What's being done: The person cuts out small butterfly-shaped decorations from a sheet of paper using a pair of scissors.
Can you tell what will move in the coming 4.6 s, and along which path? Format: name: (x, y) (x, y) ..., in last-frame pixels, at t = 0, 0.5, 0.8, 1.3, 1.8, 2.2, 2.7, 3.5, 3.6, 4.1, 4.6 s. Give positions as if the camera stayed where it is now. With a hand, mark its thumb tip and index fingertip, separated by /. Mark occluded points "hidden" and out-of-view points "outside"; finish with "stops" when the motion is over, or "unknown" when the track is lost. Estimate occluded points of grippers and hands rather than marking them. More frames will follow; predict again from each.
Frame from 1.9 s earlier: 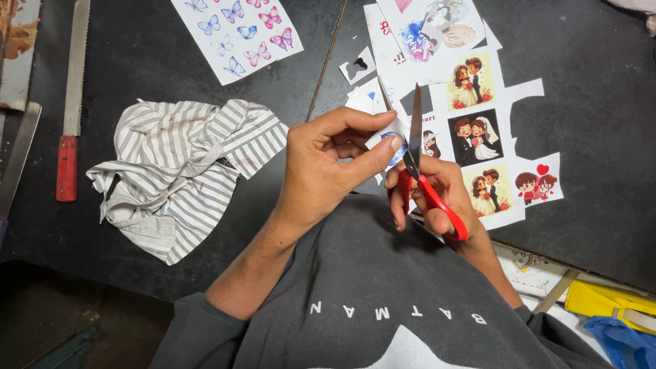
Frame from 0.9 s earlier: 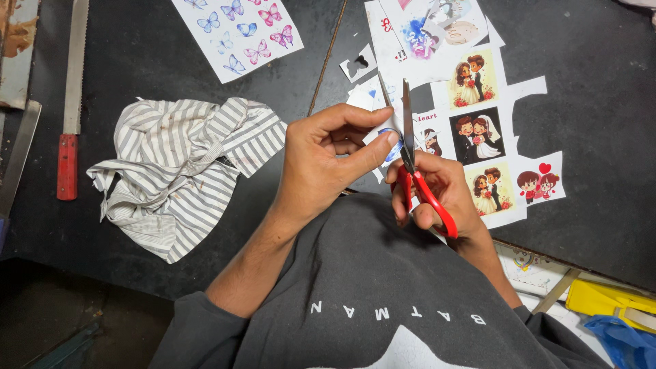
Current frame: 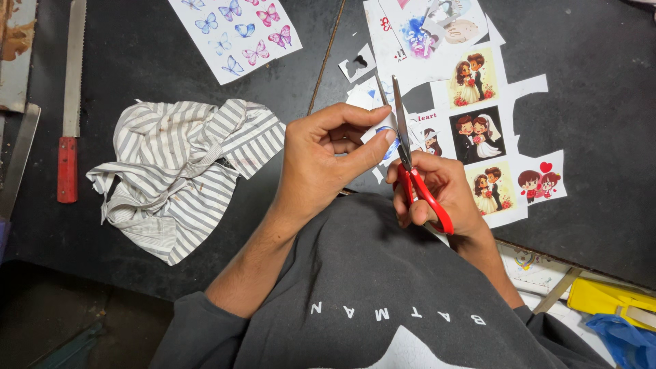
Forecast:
red-handled scissors: (407, 164) (421, 143) (409, 151) (414, 149) (402, 152) (404, 150) (409, 152) (404, 158) (405, 158) (410, 160) (408, 180)
small blue butterfly paper cutout: (384, 141) (369, 121) (373, 119) (375, 120) (379, 120) (386, 123) (393, 123) (367, 110) (370, 112) (382, 126) (382, 149)
left hand: (386, 139)/(387, 114) (373, 121)/(361, 93) (378, 129)/(369, 100) (376, 129)/(366, 83) (376, 127)/(360, 120) (382, 131)/(368, 125) (387, 130)/(373, 127) (365, 117)/(363, 91) (365, 119)/(359, 88) (374, 128)/(376, 100) (372, 133)/(372, 122)
right hand: (424, 216)/(391, 182) (429, 189)/(399, 162) (418, 198)/(391, 168) (423, 192)/(392, 165) (416, 199)/(381, 166) (415, 195)/(381, 154) (417, 197)/(384, 149) (402, 204)/(388, 172) (415, 206)/(391, 175) (434, 211)/(397, 180) (445, 228)/(403, 202)

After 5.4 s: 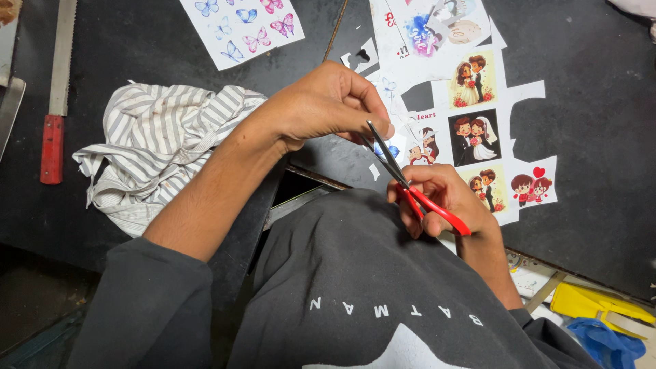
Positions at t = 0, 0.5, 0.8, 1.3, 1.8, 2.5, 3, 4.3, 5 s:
red-handled scissors: (403, 182) (403, 183) (401, 184) (400, 187) (399, 188) (408, 181) (407, 182) (420, 154) (421, 151)
small blue butterfly paper cutout: (387, 149) (389, 149) (390, 151) (389, 154) (388, 156) (395, 149) (396, 153) (398, 118) (404, 121)
left hand: (387, 130)/(384, 127) (388, 130)/(385, 126) (388, 134)/(386, 129) (389, 139)/(384, 134) (387, 140)/(385, 136) (384, 137)/(385, 128) (386, 143)/(385, 132) (382, 115)/(387, 104) (395, 131)/(392, 107)
right hand: (438, 229)/(396, 201) (439, 230)/(396, 202) (435, 232)/(396, 203) (430, 236)/(393, 204) (419, 234)/(392, 205) (449, 234)/(398, 201) (453, 233)/(395, 202) (445, 205)/(392, 165) (445, 203)/(396, 163)

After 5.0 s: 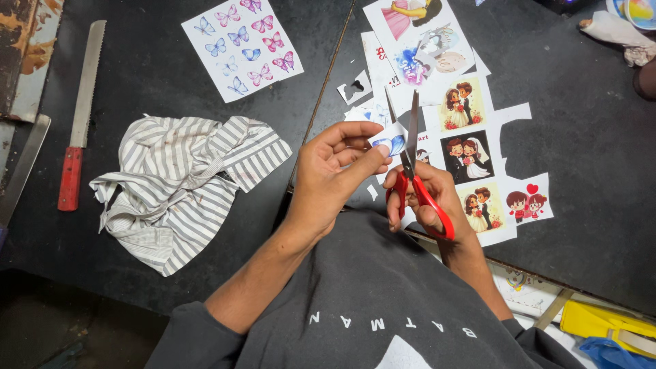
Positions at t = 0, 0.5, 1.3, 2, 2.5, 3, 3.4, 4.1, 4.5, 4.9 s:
red-handled scissors: (409, 169) (402, 165) (402, 169) (401, 170) (400, 173) (402, 171) (403, 172) (410, 172) (432, 119) (431, 105)
small blue butterfly paper cutout: (390, 142) (383, 142) (385, 151) (386, 151) (380, 157) (390, 154) (390, 157) (373, 147) (383, 168) (387, 148)
left hand: (382, 151)/(379, 130) (375, 150)/(367, 138) (377, 156)/(371, 145) (378, 157)/(373, 143) (375, 159)/(372, 145) (380, 160)/(372, 150) (379, 160)/(371, 153) (364, 149)/(363, 119) (377, 153)/(385, 141) (376, 158)/(384, 141)
right hand: (432, 215)/(388, 181) (416, 214)/(382, 169) (415, 218)/(386, 172) (414, 214)/(382, 170) (416, 223)/(385, 180) (421, 210)/(377, 177) (419, 214)/(378, 179) (426, 216)/(395, 188) (392, 155)/(405, 130) (395, 136)/(401, 119)

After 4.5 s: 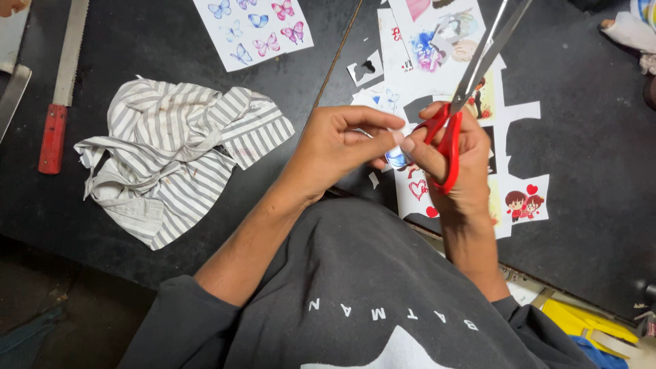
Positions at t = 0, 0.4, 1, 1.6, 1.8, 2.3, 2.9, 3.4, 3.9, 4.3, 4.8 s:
red-handled scissors: (455, 106) (459, 89) (451, 129) (416, 147) (413, 149) (412, 149) (409, 153) (406, 157) (453, 151) (453, 156) (459, 160)
small blue butterfly paper cutout: (397, 154) (404, 132) (394, 122) (399, 121) (399, 121) (399, 123) (395, 125) (388, 125) (351, 136) (338, 164) (377, 170)
left hand: (393, 137)/(402, 124) (392, 142)/(402, 124) (382, 123)/(378, 121) (394, 123)/(379, 125) (395, 124)/(380, 129) (394, 125)/(380, 130) (389, 126)/(376, 129) (384, 125)/(372, 124) (348, 135)/(357, 114) (330, 145)/(336, 149) (348, 159)/(358, 156)
right hand: (407, 140)/(423, 115) (417, 120)/(422, 103) (449, 157)/(417, 134) (412, 190)/(387, 155) (406, 192)/(386, 158) (401, 194)/(385, 159) (394, 201)/(389, 158) (391, 206)/(389, 160) (447, 195)/(416, 151) (439, 198)/(420, 153) (441, 196)/(424, 157)

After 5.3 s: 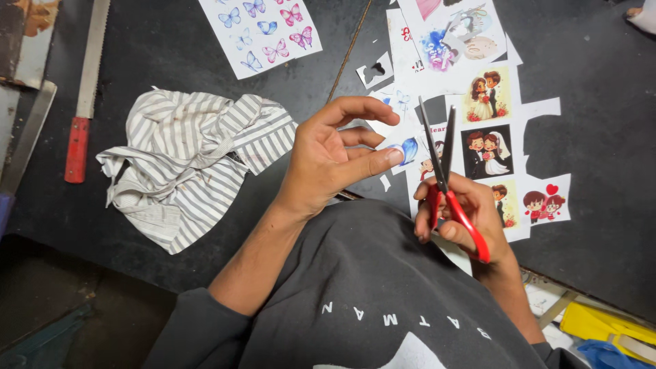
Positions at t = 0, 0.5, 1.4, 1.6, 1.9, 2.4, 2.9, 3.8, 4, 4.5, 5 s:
red-handled scissors: (443, 184) (431, 179) (449, 161) (460, 155) (461, 146) (475, 142) (498, 122) (416, 171) stops
small blue butterfly paper cutout: (404, 151) (417, 149) (412, 140) (410, 139) (407, 154) (407, 163) (406, 148) (399, 136) stops
left hand: (391, 161)/(387, 115) (410, 160)/(404, 130) (407, 150)/(402, 124) (399, 147)/(401, 127) (398, 153)/(405, 128) (400, 159)/(405, 130) (407, 163)/(405, 130) (398, 148)/(393, 124) (400, 148)/(396, 124) stops
right hand: (447, 229)/(422, 182) (437, 228)/(407, 174) (450, 203)/(422, 166) (453, 193)/(429, 160) (424, 176)/(429, 150) (420, 173)/(441, 140) (430, 148)/(457, 120) (410, 220)/(393, 184) (414, 223)/(393, 185) (416, 223)/(393, 186) (433, 227)/(395, 187)

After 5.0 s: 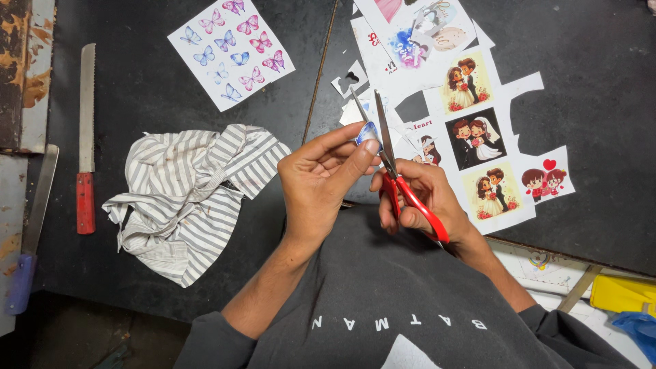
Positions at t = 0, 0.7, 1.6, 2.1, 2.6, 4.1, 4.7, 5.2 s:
small blue butterfly paper cutout: (368, 136) (369, 137) (369, 134) (371, 136) (368, 140) (374, 151) stops
right hand: (409, 219)/(376, 187) (411, 220)/(377, 185) (396, 220)/(375, 186) (408, 221)/(377, 187) (407, 225)/(377, 181) (428, 228)/(382, 190) (421, 228)/(383, 193) (419, 225)/(381, 191)

